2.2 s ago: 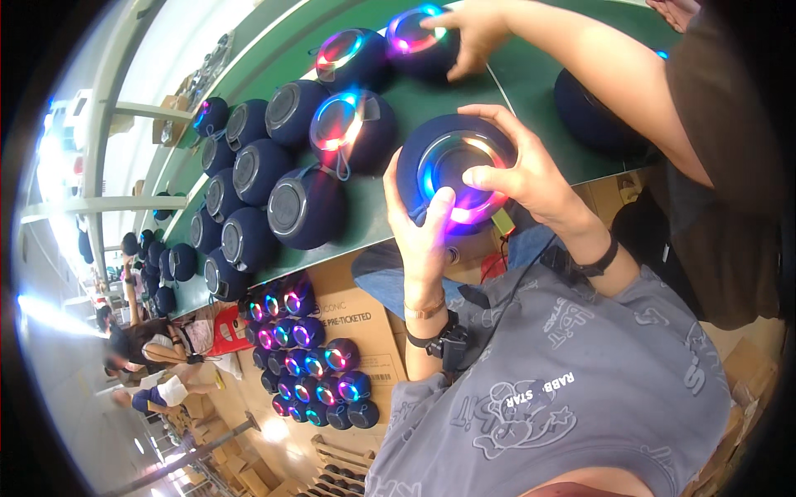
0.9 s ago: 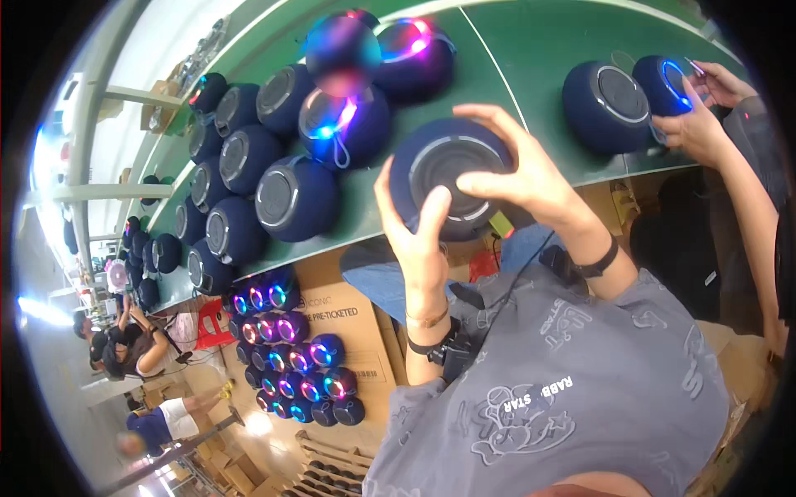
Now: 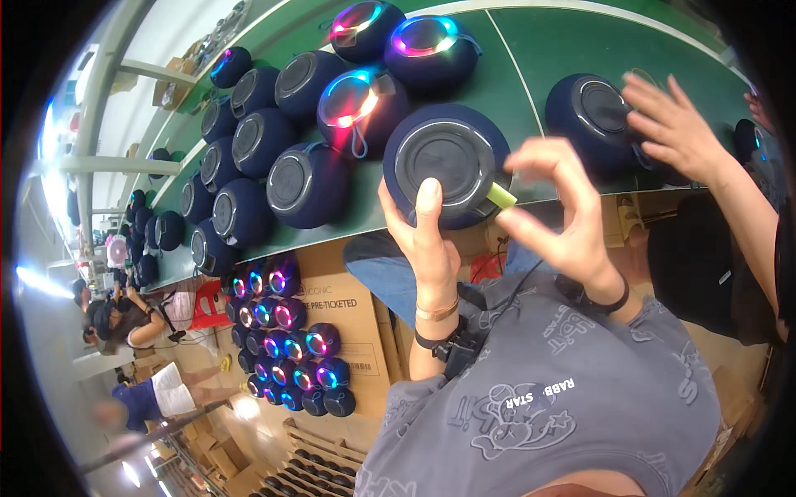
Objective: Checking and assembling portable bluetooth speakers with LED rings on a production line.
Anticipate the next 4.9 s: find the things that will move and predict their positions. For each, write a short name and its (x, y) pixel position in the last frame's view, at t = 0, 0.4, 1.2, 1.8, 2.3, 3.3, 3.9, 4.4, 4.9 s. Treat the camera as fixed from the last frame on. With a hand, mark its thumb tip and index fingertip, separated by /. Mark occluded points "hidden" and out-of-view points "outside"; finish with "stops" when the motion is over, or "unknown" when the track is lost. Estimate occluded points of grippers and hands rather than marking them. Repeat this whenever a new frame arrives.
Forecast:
navy round LED speaker: (445, 165) (469, 175) (467, 176) (466, 179) (420, 166) (356, 238) (420, 223) (438, 227) (436, 226)
small green USB drive: (501, 196) (521, 226) (519, 221) (517, 222) (481, 195) (423, 260) (465, 262) (499, 263) (499, 262)
left hand: (432, 181)/(406, 153) (470, 191)/(410, 148) (416, 187)/(411, 152) (432, 186)/(412, 153) (404, 184)/(374, 157) (337, 271)/(325, 239) (408, 244)/(362, 199) (437, 240)/(377, 193) (442, 239)/(375, 191)
right hand: (503, 211)/(514, 160) (483, 184)/(482, 111) (479, 177)/(478, 117) (478, 179)/(477, 120) (477, 224)/(491, 184) (427, 273)/(425, 250) (447, 256)/(429, 155) (459, 244)/(437, 153) (465, 227)/(440, 153)

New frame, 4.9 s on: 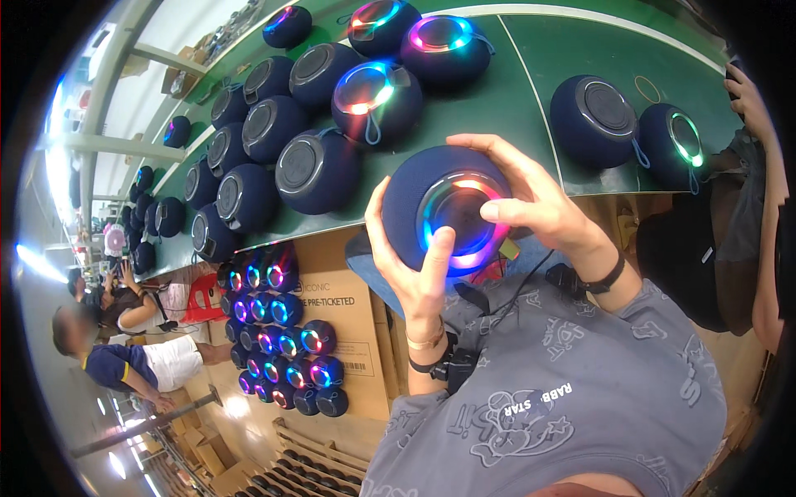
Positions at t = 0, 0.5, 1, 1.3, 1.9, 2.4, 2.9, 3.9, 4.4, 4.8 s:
navy round LED speaker: (448, 211) (426, 213) (438, 221) (432, 206) (388, 205) (333, 298) (341, 290) (335, 300) (324, 301) (314, 302)
small green USB drive: (509, 250) (503, 253) (498, 256) (495, 248) (454, 223) (367, 304) (371, 296) (502, 112) (544, 85) (516, 111)
left hand: (453, 225)/(387, 177) (418, 225)/(369, 191) (443, 230)/(381, 192) (436, 212)/(376, 173) (360, 217)/(347, 191) (313, 319)/(295, 301) (325, 312)/(305, 294) (321, 305)/(325, 311) (335, 284)/(310, 310) (330, 293)/(300, 311)
right hand: (478, 211)/(454, 142) (464, 232)/(445, 147) (463, 223)/(440, 157) (465, 206)/(440, 141) (457, 241)/(464, 174) (382, 301)/(363, 292) (382, 297)/(368, 281) (511, 118)/(505, 106) (551, 97)/(545, 84) (519, 123)/(518, 109)

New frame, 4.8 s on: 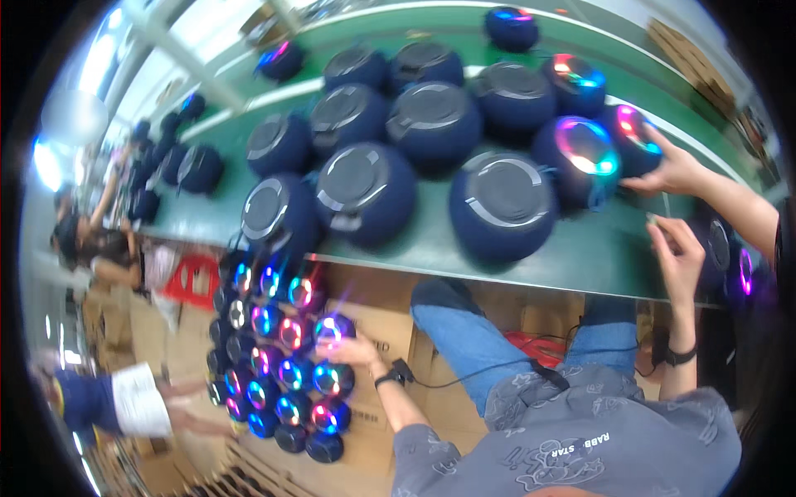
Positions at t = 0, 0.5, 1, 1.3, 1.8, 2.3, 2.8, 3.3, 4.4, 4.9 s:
small green USB drive: (652, 220) (625, 255) (629, 266) (625, 240) (637, 251) (637, 236) (636, 221) stops
navy round LED speaker: (511, 29) (511, 29) (519, 23) (645, 62) (642, 160) (629, 144) stops
navy round LED speaker: (711, 248) (711, 248) (711, 248) (711, 248) (711, 248) (711, 248) (711, 262) (405, 374) (354, 290) (343, 291)
navy round LED speaker: (743, 271) (743, 271) (743, 271) (743, 271) (743, 271) (743, 271) (732, 270) (741, 276) (355, 248) (359, 249)
left hand: (355, 329)/(316, 340) (546, 24)/outside (527, 46)/(511, 2) (645, 108)/(631, 14) (627, 197)/(650, 118) (679, 290)/(714, 207) (687, 288)/(717, 225) (437, 368)/(367, 374) (364, 302)/(348, 271) (364, 308)/(339, 273)
right hand: (653, 232)/(655, 220) (625, 262)/(629, 247) (622, 279)/(625, 263) (623, 254)/(626, 240) (635, 270)/(637, 265) (731, 293)/(743, 285) (710, 277)/(742, 250) (750, 281)/(762, 250) (352, 271)/(346, 233) (362, 269)/(361, 261)

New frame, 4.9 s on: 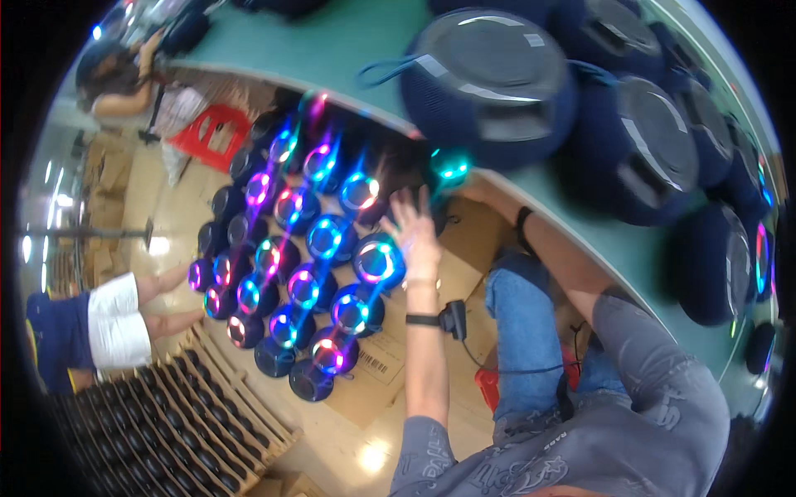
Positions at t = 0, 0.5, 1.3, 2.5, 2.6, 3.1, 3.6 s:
navy round LED speaker: (761, 348) (761, 348) (766, 353) (348, 399) (352, 415) (384, 473) (351, 398)
left hand: (427, 240)/(419, 187) (689, 434)/(689, 481) unknown
right hand: (439, 193)/(439, 182) (459, 289)/(464, 241) unknown

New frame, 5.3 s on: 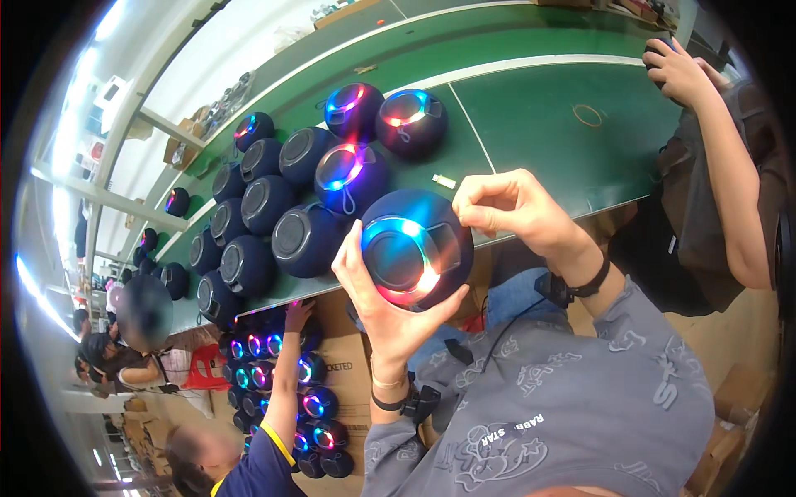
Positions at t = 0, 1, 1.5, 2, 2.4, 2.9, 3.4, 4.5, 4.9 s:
navy round LED speaker: (414, 248) (404, 265) (477, 191) (486, 85) (481, 55) (525, 103) (519, 133) (303, 320) (249, 359)
left hand: (454, 283)/(355, 223) (444, 285)/(341, 246) (468, 220)/(398, 159) (490, 168)/(457, 89) (488, 158)/(442, 69) (498, 191)/(433, 97) (487, 220)/(418, 121) (383, 332)/(284, 298) (337, 346)/(227, 343)
right hand: (461, 217)/(461, 225) (460, 223)/(447, 228) (500, 157)/(497, 143) (532, 125)/(529, 116) (528, 107)/(525, 103) (571, 81)/(568, 66) (513, 152)/(514, 141) (485, 168)/(476, 178) (419, 235)/(407, 235)

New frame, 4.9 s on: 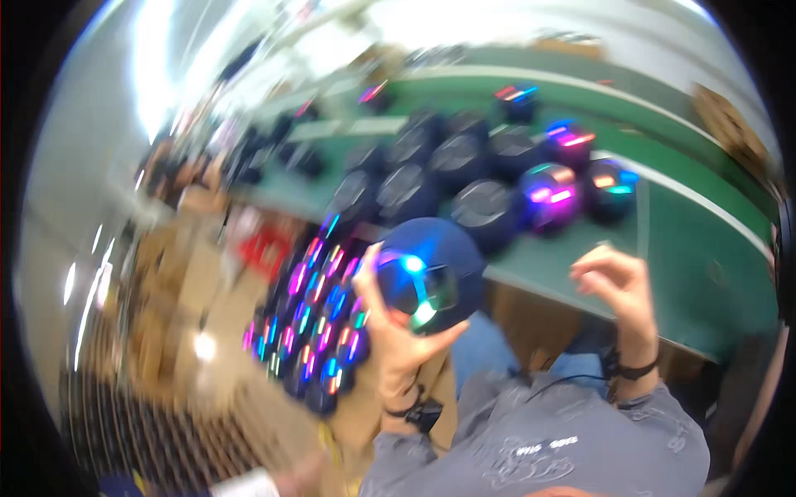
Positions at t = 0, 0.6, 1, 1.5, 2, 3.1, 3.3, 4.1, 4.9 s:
small green USB drive: (610, 251) (610, 251) (610, 251) (602, 259) (610, 265) (645, 266) (635, 254) (632, 255) (624, 312)
navy round LED speaker: (516, 103) (516, 103) (516, 103) (516, 103) (537, 100) (599, 265) (598, 266) (604, 269) (601, 287)
right hand: (589, 279)/(580, 273) (654, 299)/(652, 294) (655, 298)/(654, 293) (592, 280)/(595, 264) (603, 278)/(610, 269) (646, 281)/(648, 267) (636, 267)/(636, 257) (630, 269)/(632, 259) (587, 338)/(628, 257)

